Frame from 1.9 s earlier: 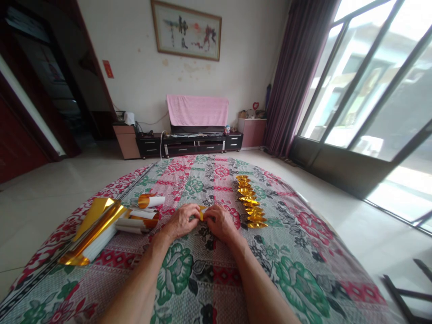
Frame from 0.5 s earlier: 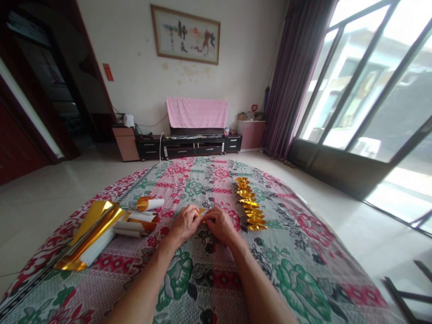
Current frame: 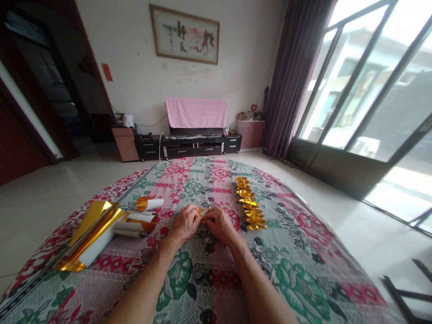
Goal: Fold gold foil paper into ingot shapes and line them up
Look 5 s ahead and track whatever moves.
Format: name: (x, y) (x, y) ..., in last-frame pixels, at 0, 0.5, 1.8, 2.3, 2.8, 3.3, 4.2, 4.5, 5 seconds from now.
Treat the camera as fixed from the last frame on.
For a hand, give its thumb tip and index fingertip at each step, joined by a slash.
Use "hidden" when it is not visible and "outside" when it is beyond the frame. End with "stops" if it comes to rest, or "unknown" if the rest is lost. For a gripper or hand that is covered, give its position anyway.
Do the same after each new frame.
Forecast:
left hand: (199, 216)/(199, 221) (200, 216)/(198, 221) (199, 216)/(198, 221) (198, 216)/(198, 218) (197, 216)/(199, 218) (192, 215)/(200, 216) (188, 220)/(198, 221) (192, 220)/(197, 221) (195, 217)/(197, 221)

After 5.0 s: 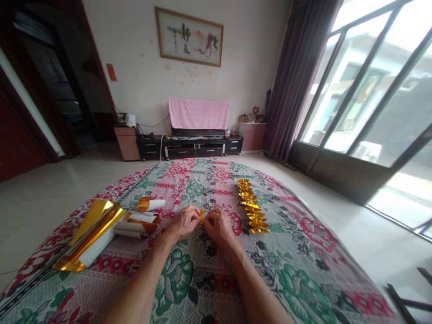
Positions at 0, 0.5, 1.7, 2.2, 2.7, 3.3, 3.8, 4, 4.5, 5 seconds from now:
left hand: (196, 219)/(198, 223) (196, 219)/(199, 221) (200, 217)/(199, 223) (200, 217)/(199, 223) (199, 217)/(200, 220) (195, 218)/(201, 219) (199, 220)/(202, 218) (200, 219)/(204, 221) (195, 217)/(199, 218) (196, 216)/(201, 211)

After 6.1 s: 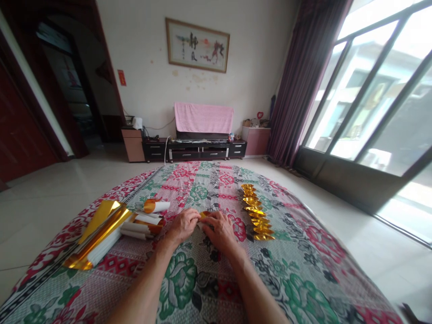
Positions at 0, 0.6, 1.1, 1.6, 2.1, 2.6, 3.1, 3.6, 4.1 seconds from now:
left hand: (196, 218)/(203, 220) (195, 222)/(201, 223) (193, 220)/(202, 217) (198, 218)/(204, 214) (197, 220)/(204, 213) (198, 218)/(204, 214) (198, 217)/(204, 213) (202, 220)/(204, 216) (205, 221)/(205, 217)
right hand: (205, 225)/(201, 221) (207, 228)/(205, 221) (208, 225)/(205, 224) (206, 223)/(203, 225) (207, 221)/(206, 225) (207, 220)/(207, 225) (207, 221)/(207, 225) (218, 224)/(208, 221) (210, 221)/(209, 220)

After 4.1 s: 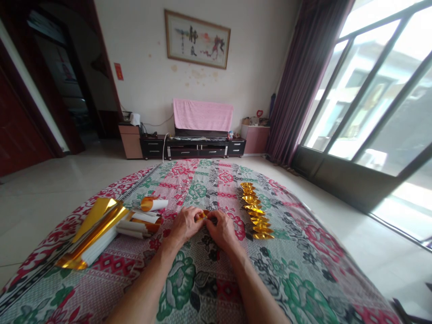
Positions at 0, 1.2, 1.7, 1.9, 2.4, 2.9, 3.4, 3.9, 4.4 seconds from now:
left hand: (204, 219)/(204, 215) (200, 218)/(204, 219) (197, 217)/(201, 220) (196, 217)/(201, 221) (196, 219)/(200, 222) (199, 221)/(202, 224) (199, 213)/(202, 215) (198, 213)/(203, 211) (198, 213)/(202, 212)

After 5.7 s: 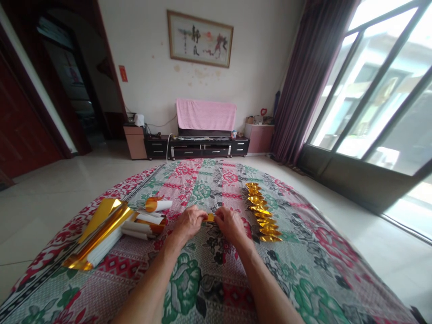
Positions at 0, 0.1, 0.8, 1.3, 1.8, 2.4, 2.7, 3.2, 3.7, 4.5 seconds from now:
right hand: (218, 216)/(216, 216) (217, 216)/(216, 217) (208, 215)/(214, 219) (212, 216)/(213, 217) (218, 215)/(212, 218) (213, 216)/(214, 216) (215, 216)/(214, 216) (216, 215)/(213, 216) (219, 216)/(212, 215) (218, 218)/(212, 216)

